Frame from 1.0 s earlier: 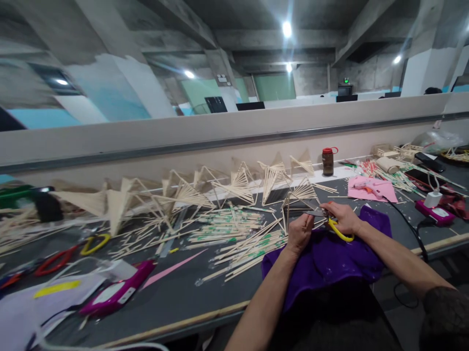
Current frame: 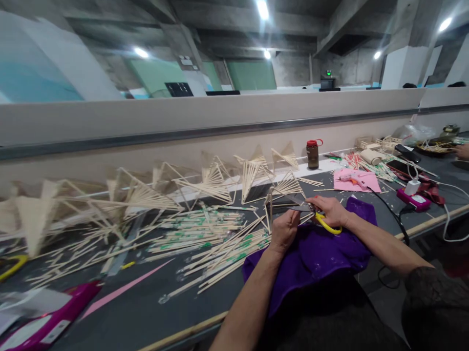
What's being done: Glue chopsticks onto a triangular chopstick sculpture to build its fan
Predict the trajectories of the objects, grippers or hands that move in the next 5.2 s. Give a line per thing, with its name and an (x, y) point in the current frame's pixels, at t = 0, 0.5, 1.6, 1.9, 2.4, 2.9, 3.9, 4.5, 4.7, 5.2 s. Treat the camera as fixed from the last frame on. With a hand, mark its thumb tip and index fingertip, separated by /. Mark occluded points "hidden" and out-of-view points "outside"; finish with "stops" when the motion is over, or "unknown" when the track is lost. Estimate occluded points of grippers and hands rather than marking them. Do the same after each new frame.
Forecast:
red and yellow handled scissors: (316, 214) (315, 213) (315, 216) (315, 217) (315, 218) (313, 216) (333, 199) (343, 199) stops
single wooden chopstick: (306, 217) (306, 216) (305, 219) (306, 218) (307, 218) (306, 218) (277, 204) (268, 172) (277, 174) (286, 185)
left hand: (299, 211)/(299, 222) (298, 212)/(298, 224) (299, 212)/(301, 212) (299, 211)/(302, 217) (301, 211)/(300, 228) (300, 213)/(300, 226) (272, 190)/(273, 188) (259, 159)/(266, 162) (264, 166)/(266, 167) (261, 201)/(258, 195)
right hand: (312, 218)/(306, 202) (312, 219)/(306, 203) (312, 222)/(305, 205) (311, 227)/(304, 204) (310, 232)/(302, 205) (309, 231)/(302, 209) (335, 200)/(338, 192) (286, 189)/(284, 191) (295, 179)/(293, 182) (303, 183)/(300, 187)

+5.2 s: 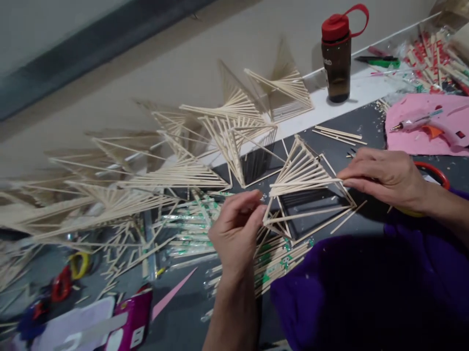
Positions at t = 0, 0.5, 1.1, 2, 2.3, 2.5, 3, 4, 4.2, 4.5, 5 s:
left hand: (266, 205)/(257, 195) (270, 205)/(267, 197) (269, 205)/(268, 198) (270, 204)/(268, 198) (273, 203)/(269, 198) (272, 204)/(269, 197) (273, 203)/(270, 198) stops
right hand: (346, 184)/(338, 187) (337, 187)/(332, 191) (335, 191)/(332, 196) (335, 190)/(330, 197) (333, 191)/(331, 193) (337, 187)/(332, 191) (337, 182)/(337, 186) (337, 185)/(338, 182) (336, 185)/(337, 182) (347, 172)/(344, 172) (339, 185)/(339, 182)

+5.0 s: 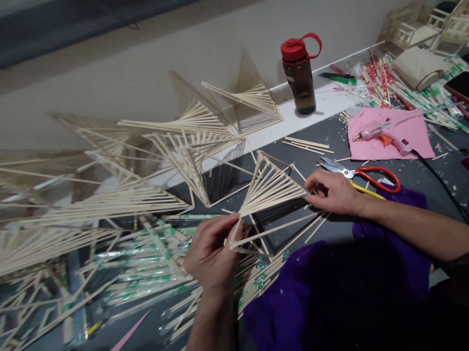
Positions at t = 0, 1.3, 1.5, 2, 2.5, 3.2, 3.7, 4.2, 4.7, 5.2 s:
pink hot glue gun: (384, 133) (384, 133) (384, 133) (384, 133) (384, 133) (384, 133) (384, 133) (384, 133) (384, 128) (394, 115)
left hand: (242, 220)/(239, 217) (232, 269)/(221, 261) (289, 285)/(288, 268) (289, 214)/(282, 204) (292, 195)/(291, 195) (302, 192)/(292, 191) (300, 193)/(292, 190) (297, 193)/(291, 191) (296, 193)/(291, 191) (299, 194)/(293, 192)

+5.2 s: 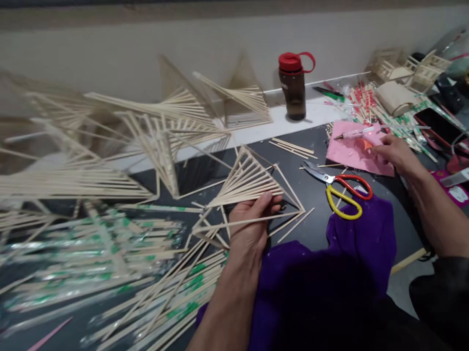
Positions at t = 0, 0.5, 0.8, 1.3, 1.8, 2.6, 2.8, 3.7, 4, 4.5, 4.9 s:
pink hot glue gun: (369, 135) (372, 124) (367, 128) (326, 179) (323, 191) (318, 193) (318, 194) (319, 196) (322, 196) (317, 197) (317, 196)
right hand: (365, 152)/(373, 151) (377, 135)/(380, 138) (361, 154)/(359, 146) (337, 202)/(330, 195) (336, 208)/(330, 204) (333, 210)/(318, 198) (333, 211)/(319, 198) (333, 211)/(316, 193) (333, 212)/(320, 195) (331, 211)/(314, 194) unknown

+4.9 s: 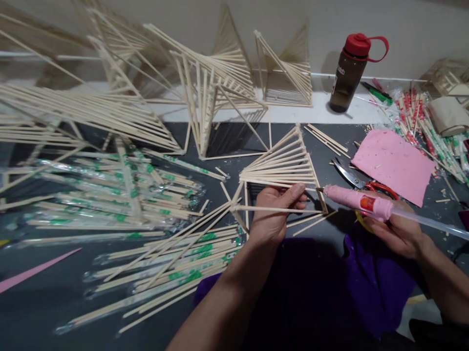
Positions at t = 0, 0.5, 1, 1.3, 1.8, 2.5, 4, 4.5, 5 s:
pink hot glue gun: (366, 202) (369, 201) (378, 190) (433, 157) (414, 162) (408, 165) (400, 167) stops

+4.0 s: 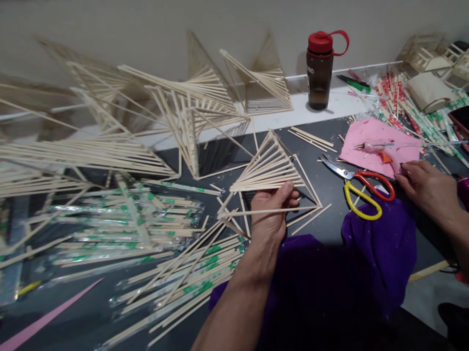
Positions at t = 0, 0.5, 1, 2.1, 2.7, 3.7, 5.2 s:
left hand: (298, 183)/(289, 184) (297, 182)/(290, 184) (300, 182)/(289, 184) (299, 182)/(288, 185) (298, 181)/(288, 183) (298, 182)/(288, 184) (226, 259)/(189, 239)
right hand: (397, 176)/(400, 168) (319, 186)/(312, 182) (305, 190)/(299, 193) (301, 188)/(301, 195) (304, 191)/(301, 193) (301, 188)/(298, 194) (303, 192)/(301, 198)

